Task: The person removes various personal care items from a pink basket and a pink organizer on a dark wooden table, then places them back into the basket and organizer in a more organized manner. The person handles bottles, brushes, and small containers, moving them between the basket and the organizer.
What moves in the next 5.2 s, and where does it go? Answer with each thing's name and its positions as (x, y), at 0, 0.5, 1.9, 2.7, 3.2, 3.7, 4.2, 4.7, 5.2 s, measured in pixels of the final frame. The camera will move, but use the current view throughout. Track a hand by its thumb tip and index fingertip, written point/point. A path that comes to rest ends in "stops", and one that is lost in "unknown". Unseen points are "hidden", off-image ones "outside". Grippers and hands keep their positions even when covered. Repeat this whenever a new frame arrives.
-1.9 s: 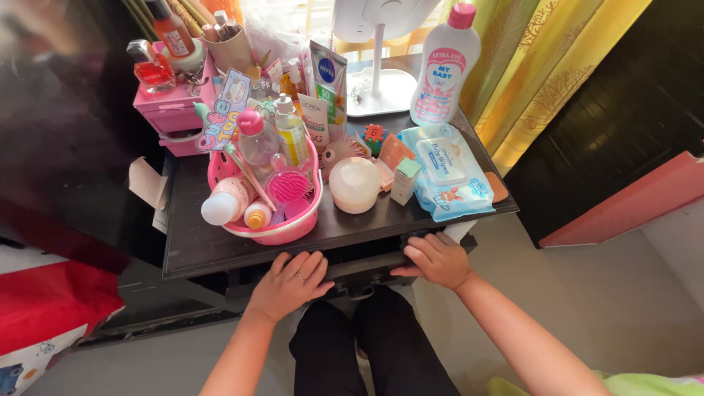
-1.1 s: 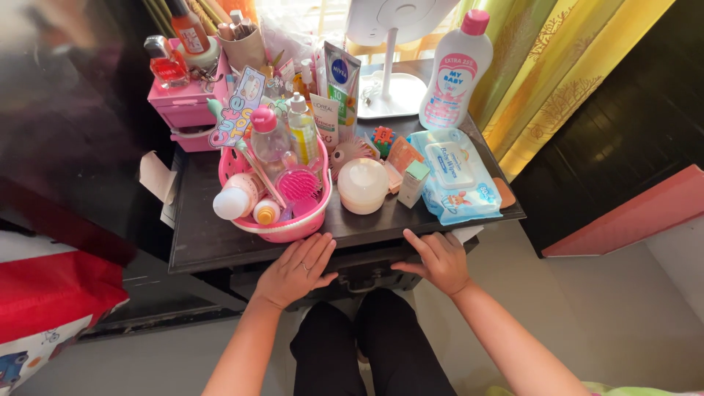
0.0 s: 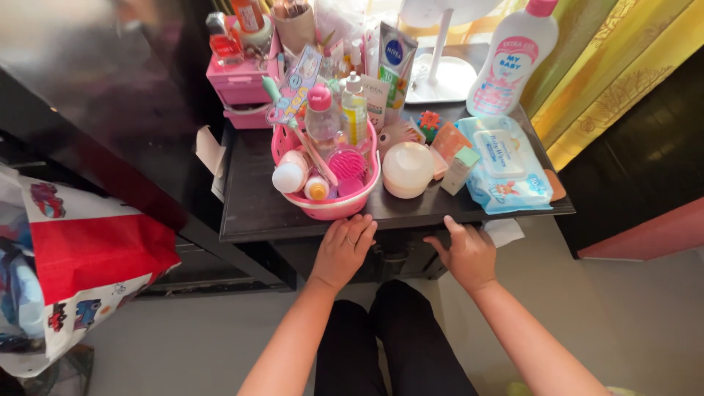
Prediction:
dark wooden drawer: (394, 242) (367, 225) hidden hidden hidden hidden hidden hidden hidden
pink plastic basket: (326, 176) (326, 176) (275, 166) (256, 134) (265, 146) stops
pink bottle with white cap: (292, 173) (292, 173) (292, 173) (206, 65) outside (327, 75) (340, 71) stops
Nivea tube: (394, 68) (394, 68) (394, 68) (394, 68) (394, 68) (384, 65) (379, 42) stops
colorful sticker packet: (295, 86) (295, 86) (295, 86) (295, 86) (295, 86) (295, 86) (295, 86) (250, 101) (206, 116)
white wipe: (503, 231) (498, 212) hidden hidden hidden hidden (390, 25) (348, 94) (309, 159)
left hand: (377, 238)/(375, 222) (259, 228)/(272, 236) (244, 194)/(233, 193) (260, 143)/(219, 81) outside (338, 90)/(338, 64) (346, 80)/(349, 56) (230, 55)/(228, 28) (190, 95)/(187, 84)
right hand: (430, 240)/(449, 218) (414, 233)/(424, 221) (291, 116)/(264, 96) (162, 13)/outside outside (402, 57)/(400, 52) (394, 36)/(392, 22) (318, 116)/(309, 102) (309, 165)/(320, 162)

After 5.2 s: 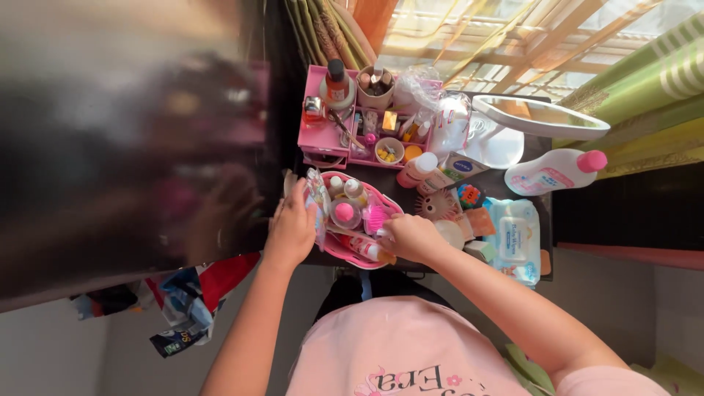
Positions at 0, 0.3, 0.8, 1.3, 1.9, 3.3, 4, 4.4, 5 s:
colorful sticker packet: (316, 202) (318, 202) (313, 206) (311, 199) (324, 213) (312, 188) (323, 189) (341, 182) (362, 173)
brush with mint green handle: hidden hidden (328, 227) (349, 226) (378, 225) (405, 210) (392, 205) (388, 200) hidden
white wipe: (383, 233) (379, 234) (379, 224) hidden hidden (423, 204) (407, 212) (393, 199) (388, 178)
left hand: (314, 204)/(305, 181) (319, 207)/(302, 207) (334, 236)/(329, 215) (352, 237)/(342, 224) (317, 205)/(317, 204) (305, 210)/(305, 187) (305, 189)/(309, 184) (326, 176)/(329, 174) (360, 177)/(358, 162)
right hand: (383, 242)/(390, 235) (381, 248)/(385, 239) (373, 228)/(372, 223) (349, 250)/(347, 225) (391, 223)/(392, 209) (410, 203)/(422, 202) (397, 214)/(410, 205) (387, 205)/(400, 194) (367, 177)/(364, 165)

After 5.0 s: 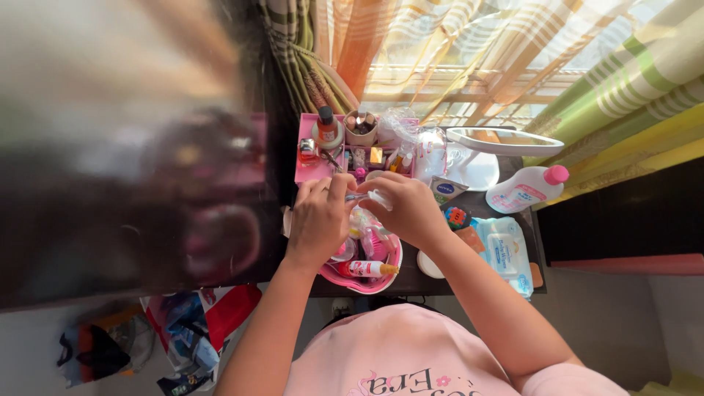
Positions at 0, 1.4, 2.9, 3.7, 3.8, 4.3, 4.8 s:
colorful sticker packet: (356, 197) (372, 197) (419, 209) (392, 198) (383, 202) stops
white wipe: (380, 199) (392, 209) (459, 213) (432, 200) stops
left hand: (355, 201)/(352, 188) (358, 195)/(367, 195) (322, 240)/(319, 239) (314, 242)/(314, 238) (314, 241)/(316, 240) (318, 240)/(321, 241) (333, 233)/(334, 216)
right hand: (361, 200)/(358, 190) (393, 211)/(386, 199) (441, 206)/(441, 205) (413, 195)/(413, 192) (408, 196)/(407, 192) (408, 201)/(404, 197) (411, 199)/(410, 193)

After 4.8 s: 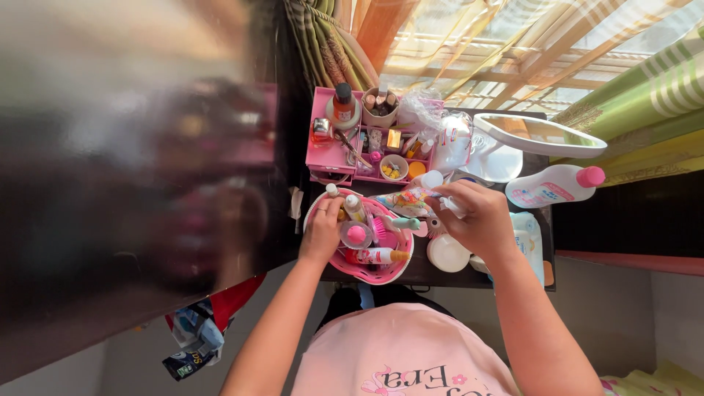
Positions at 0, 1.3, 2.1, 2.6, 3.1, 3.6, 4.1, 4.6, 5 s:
colorful sticker packet: (405, 199) (315, 206) (318, 211) (318, 203) (297, 205) (304, 195) (324, 186) (305, 203) (294, 217)
clear bottle with pink cap: (356, 234) (356, 234) (355, 233) (349, 237) (344, 235) (338, 233) (345, 243) hidden hidden
white wipe: (451, 205) (366, 186) (408, 192) (410, 216) (374, 194) (400, 196) (419, 248) (396, 238) (382, 214)
left hand: (341, 219)/(343, 202) (305, 230)/(308, 214) (309, 238)/(303, 223) (308, 233)/(304, 217) (295, 236)/(287, 216) (292, 227)/(289, 200) (308, 214)/(307, 191) (294, 231)/(289, 204) (292, 250)/(285, 218)
right hand: (432, 199)/(432, 194) (327, 218)/(322, 229) (351, 242)/(339, 224) (363, 246)/(346, 226) (329, 228)/(315, 234) (345, 240)/(336, 229) (370, 267)/(372, 251) (341, 247)/(322, 233) (332, 234)/(319, 222)

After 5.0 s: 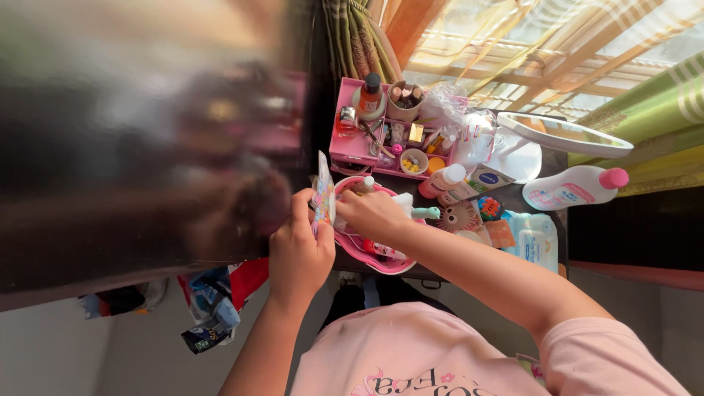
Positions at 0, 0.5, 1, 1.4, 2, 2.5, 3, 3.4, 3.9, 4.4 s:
colorful sticker packet: (323, 194) (337, 208) (354, 228) (359, 224) (353, 232) hidden hidden hidden hidden hidden
white and red bottle with orange cap: (385, 251) (385, 251) (385, 251) (385, 251) (385, 251) (385, 251) (384, 247) (385, 248) (416, 246) (381, 245)
white wipe: (403, 202) (409, 199) (408, 172) (432, 187) (423, 242) (391, 243) (461, 274) (458, 277) hidden hidden
left hand: (320, 226)/(315, 194) (325, 239)/(327, 211) (337, 245)/(341, 237) (345, 219)/(352, 211) (333, 230)/(335, 197) (325, 242)/(325, 213) (360, 230)/(342, 194) (371, 258)/(372, 244) (366, 256)/(367, 243) (362, 248)/(364, 223)
right hand: (352, 219)/(341, 207) (356, 211)/(346, 196) (348, 213)/(347, 193) (360, 232)/(367, 201) (374, 240)/(372, 235) (345, 239)/(347, 237) (398, 264)/(405, 251) (411, 261)/(410, 253) (418, 239)/(409, 228) (394, 248)/(387, 236)

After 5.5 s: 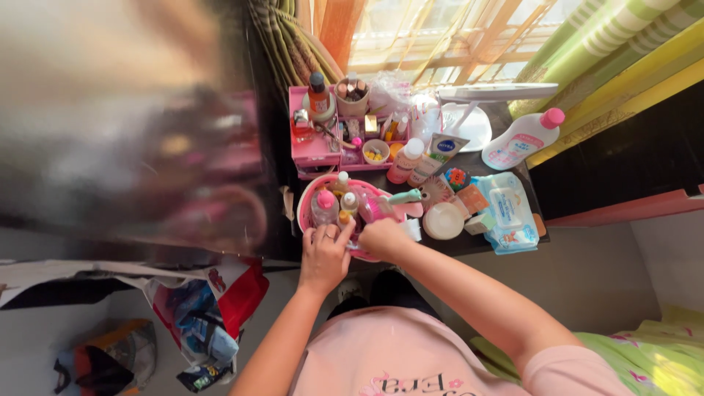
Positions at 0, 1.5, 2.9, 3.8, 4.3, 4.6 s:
pink hairbrush: (377, 209) (377, 209) (377, 209) (379, 230) (389, 200) (380, 202)
white wipe: (411, 229) (424, 219) (425, 231) (398, 241) (416, 210) (396, 211)
left hand: (346, 249)/(353, 223) (337, 250)/(340, 240) (359, 255)/(352, 231) (366, 252)/(359, 229) (367, 249)/(361, 241) (373, 231)/(372, 223)
right hand: (368, 246)/(368, 245) (369, 244)/(366, 234) (378, 224)/(382, 224) (396, 246)/(388, 231) (402, 212)/(406, 203) (386, 214)/(390, 205)

